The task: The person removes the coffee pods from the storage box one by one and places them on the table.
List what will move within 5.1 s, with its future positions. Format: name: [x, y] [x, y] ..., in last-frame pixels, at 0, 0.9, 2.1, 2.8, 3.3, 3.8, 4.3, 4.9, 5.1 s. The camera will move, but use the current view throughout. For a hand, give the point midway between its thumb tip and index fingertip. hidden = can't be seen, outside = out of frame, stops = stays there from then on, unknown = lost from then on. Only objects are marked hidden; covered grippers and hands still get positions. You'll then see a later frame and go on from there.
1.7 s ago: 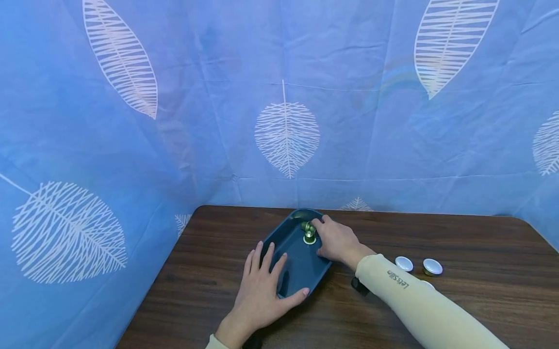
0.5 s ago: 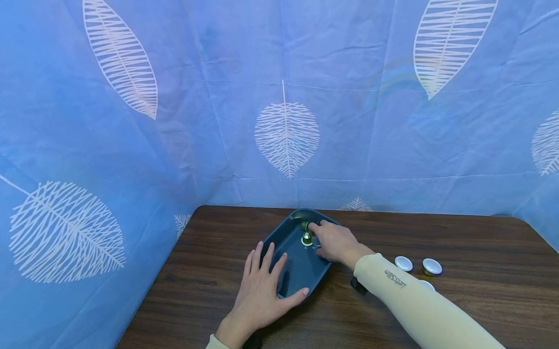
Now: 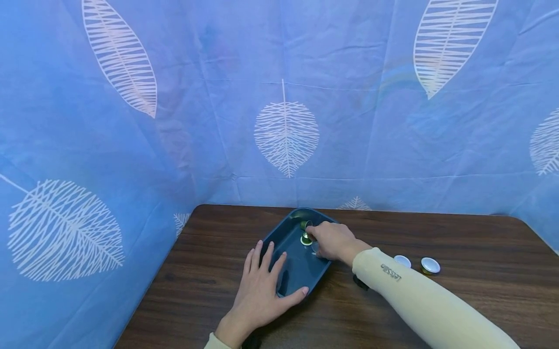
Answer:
green coffee pod with silver lid: [315, 251] [314, 244] [321, 238] [333, 238] [345, 239] [359, 244] [370, 247] [386, 255] [388, 256]
right hand: [317, 243] [316, 248] [321, 241] [335, 243] [349, 244] [362, 250] [373, 251] [388, 260] [391, 261]

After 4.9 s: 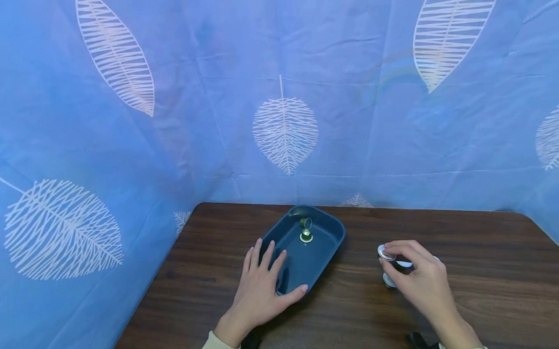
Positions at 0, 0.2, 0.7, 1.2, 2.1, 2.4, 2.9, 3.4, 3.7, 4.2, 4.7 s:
green coffee pod with silver lid: [386, 253] [388, 254] [388, 254] [389, 256] [440, 259] [462, 264] [454, 289] stops
right hand: [388, 259] [391, 259] [391, 260] [392, 261] [444, 262] [461, 268] [457, 290] [460, 292] [459, 294] [462, 296] [464, 297]

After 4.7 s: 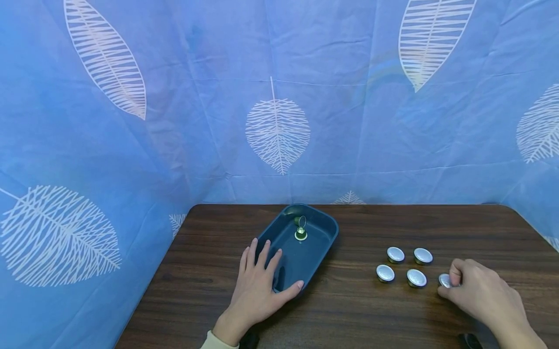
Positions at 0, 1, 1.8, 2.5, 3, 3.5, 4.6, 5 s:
right hand: [453, 288] [451, 280] [387, 265] [334, 252] [308, 239] [290, 229] [297, 231] [297, 230]

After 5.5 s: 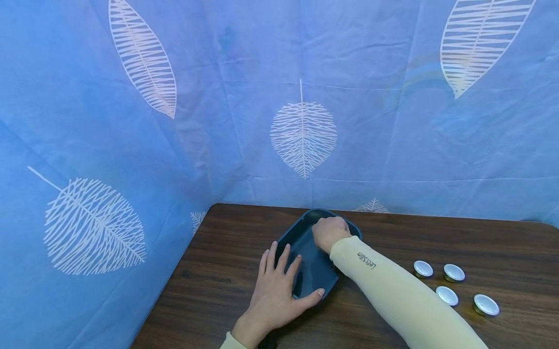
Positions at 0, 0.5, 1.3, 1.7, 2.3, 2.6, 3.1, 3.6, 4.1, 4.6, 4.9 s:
green coffee pod with silver lid: hidden hidden [323, 237] [320, 235] [307, 244] [302, 243] [305, 247] [311, 253] [316, 254] [322, 242] [333, 234]
right hand: [327, 240] [328, 245] [328, 238] [327, 241] [324, 248] [312, 247] [309, 250] [316, 254] [319, 257] [322, 244] [329, 237]

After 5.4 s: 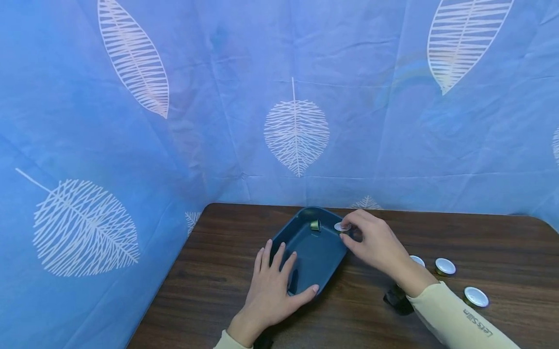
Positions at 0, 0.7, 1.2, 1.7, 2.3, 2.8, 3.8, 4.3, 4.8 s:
green coffee pod with silver lid: [342, 228] [366, 234] [371, 237] [372, 240] [367, 261] [372, 262] [378, 265] stops
right hand: [347, 233] [372, 237] [376, 240] [378, 246] [375, 265] [381, 269] [381, 268] stops

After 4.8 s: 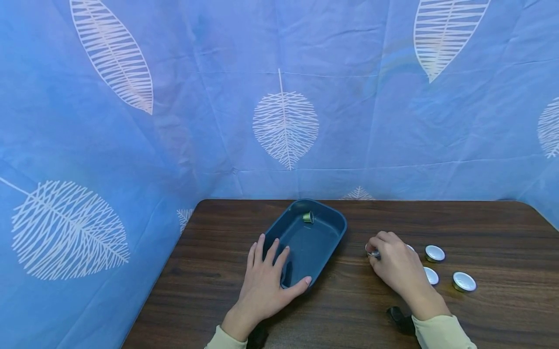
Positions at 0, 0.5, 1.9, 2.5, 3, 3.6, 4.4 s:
green coffee pod with silver lid: [307, 217] [307, 217] [304, 217] hidden hidden [323, 219] [360, 251]
right hand: [376, 255] [380, 248] [311, 221] [313, 221] [311, 222] [323, 222] [360, 251]

